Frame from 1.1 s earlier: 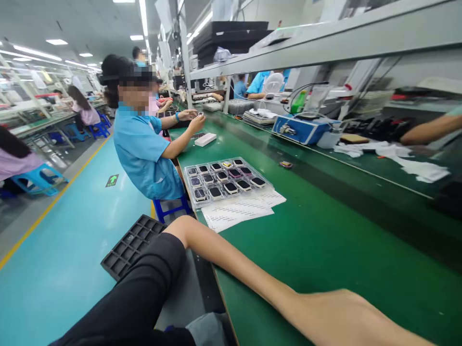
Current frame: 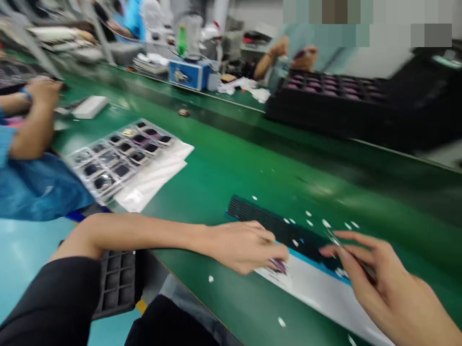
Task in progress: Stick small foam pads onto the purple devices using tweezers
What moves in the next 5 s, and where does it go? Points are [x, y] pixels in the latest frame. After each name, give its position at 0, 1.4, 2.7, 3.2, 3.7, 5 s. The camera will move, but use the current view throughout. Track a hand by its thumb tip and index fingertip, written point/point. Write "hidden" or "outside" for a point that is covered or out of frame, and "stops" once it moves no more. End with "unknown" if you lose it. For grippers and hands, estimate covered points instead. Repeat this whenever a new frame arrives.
metal tweezers: hidden [357, 278] [374, 300] [370, 294] [367, 293] [427, 308]
purple device with battery: [276, 265] [278, 267] [293, 288] [294, 293] [293, 293] [297, 284]
left hand: [271, 268]/[274, 263] [271, 261]/[284, 266] [297, 315]/[301, 282] [299, 317]/[301, 289] [296, 318]/[300, 291] [288, 285]/[303, 285]

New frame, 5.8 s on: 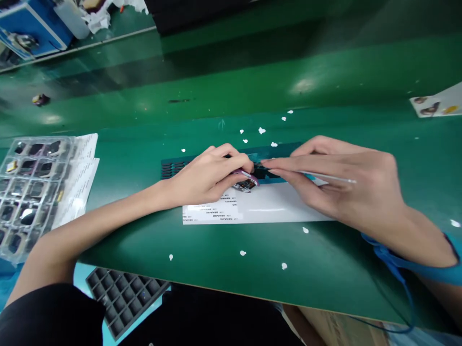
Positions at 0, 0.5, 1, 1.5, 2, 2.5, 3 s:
metal tweezers: [314, 174] [352, 177] [297, 235] [259, 249] [236, 255] [254, 253] [257, 246]
purple device with battery: [245, 182] [286, 214] [204, 184] [196, 179] [202, 189] [201, 189] [198, 181]
left hand: [248, 174]/[251, 176] [261, 187]/[262, 204] [203, 188]/[214, 188] [202, 183]/[180, 185] [207, 193]/[184, 195] [207, 193]/[184, 198] [211, 189]/[187, 190]
right hand: [280, 168]/[263, 168] [315, 166]/[306, 141] [300, 233]/[266, 229] [278, 238]/[229, 225] [255, 242]/[205, 239] [255, 226]/[209, 227] [255, 218]/[208, 215]

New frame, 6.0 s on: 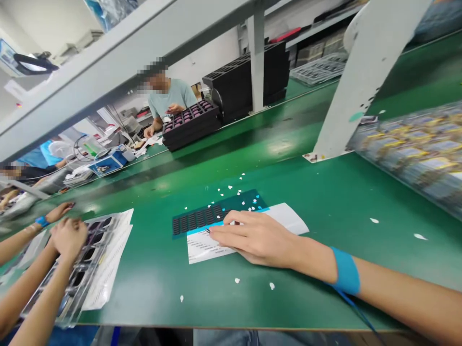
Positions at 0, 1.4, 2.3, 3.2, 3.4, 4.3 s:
metal tweezers: [227, 226] [277, 173] [276, 175] [268, 180] [263, 185] hidden
blue film sheet of black foam pads: [218, 212] [218, 212] [216, 202] [213, 173] [211, 173] [212, 163]
right hand: [226, 233]/[214, 238] [265, 174]/[258, 169] [264, 175]/[255, 169] [258, 179]/[250, 175] [253, 186]/[245, 181] unknown

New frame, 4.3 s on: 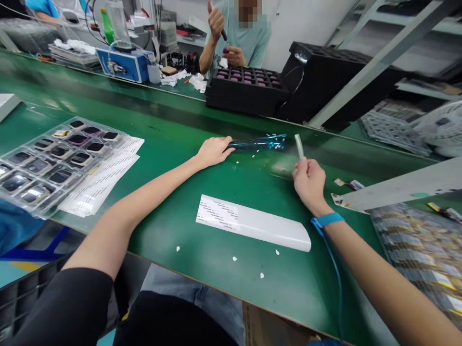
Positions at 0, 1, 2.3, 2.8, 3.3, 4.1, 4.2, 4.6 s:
metal tweezers: hidden [280, 139] hidden hidden [267, 135] [278, 127] [281, 128] [290, 123]
blue film sheet of black foam pads: [256, 144] [257, 141] [257, 133] [263, 131] [256, 136] [258, 122] [258, 120] [256, 128]
left hand: [232, 148]/[229, 145] [238, 142]/[236, 139] [240, 138]/[237, 135] [241, 138]/[238, 135] [241, 137]/[238, 135] [237, 126]/[235, 128] [236, 125]/[234, 127] [238, 129]/[236, 130]

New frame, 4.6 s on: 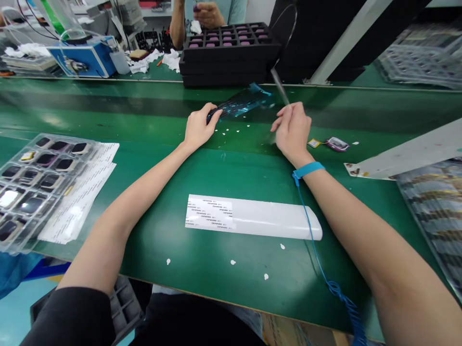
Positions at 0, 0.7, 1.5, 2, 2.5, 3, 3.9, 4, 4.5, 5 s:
metal tweezers: [280, 88] [301, 82] [288, 86] [280, 98] [258, 108] [276, 98] [322, 72] [325, 73] [306, 115] [301, 124]
blue film sheet of black foam pads: [242, 104] [251, 104] [248, 112] [249, 111] [237, 111] [242, 110] [248, 168] [254, 167] [248, 180] [250, 186]
left hand: [219, 111]/[219, 112] [225, 115]/[220, 116] [226, 117]/[221, 118] [226, 115]/[221, 117] [222, 112]/[220, 112] [220, 118]/[224, 109] [197, 163]/[213, 168] [198, 163]/[212, 166] [202, 171]/[212, 174] [214, 193]/[217, 186]
right hand: [283, 110]/[269, 116] [295, 107]/[280, 115] [288, 109]/[282, 117] [290, 106]/[275, 117] [270, 117]/[264, 127] unknown

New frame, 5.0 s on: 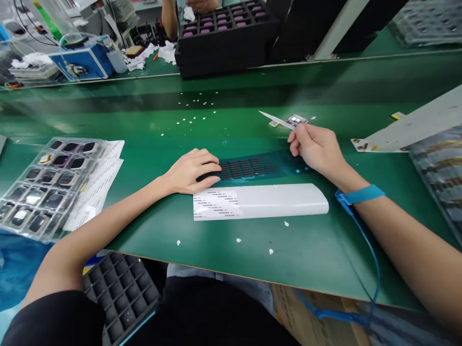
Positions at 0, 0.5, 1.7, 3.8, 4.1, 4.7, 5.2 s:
metal tweezers: [302, 102] [298, 112] [296, 115] [297, 151] [262, 222] [258, 234] [262, 231]
purple device with battery: [297, 121] [297, 121] [297, 121] [205, 168] [223, 193] [229, 206] [232, 206]
blue film sheet of black foam pads: [251, 168] [248, 183] [225, 178] [209, 181] stops
left hand: [217, 178]/[220, 172] [216, 179]/[206, 181] [220, 209]/[227, 189] [211, 165]/[209, 162] [226, 190]/[225, 189] [229, 202]/[237, 201] [226, 203]/[237, 197]

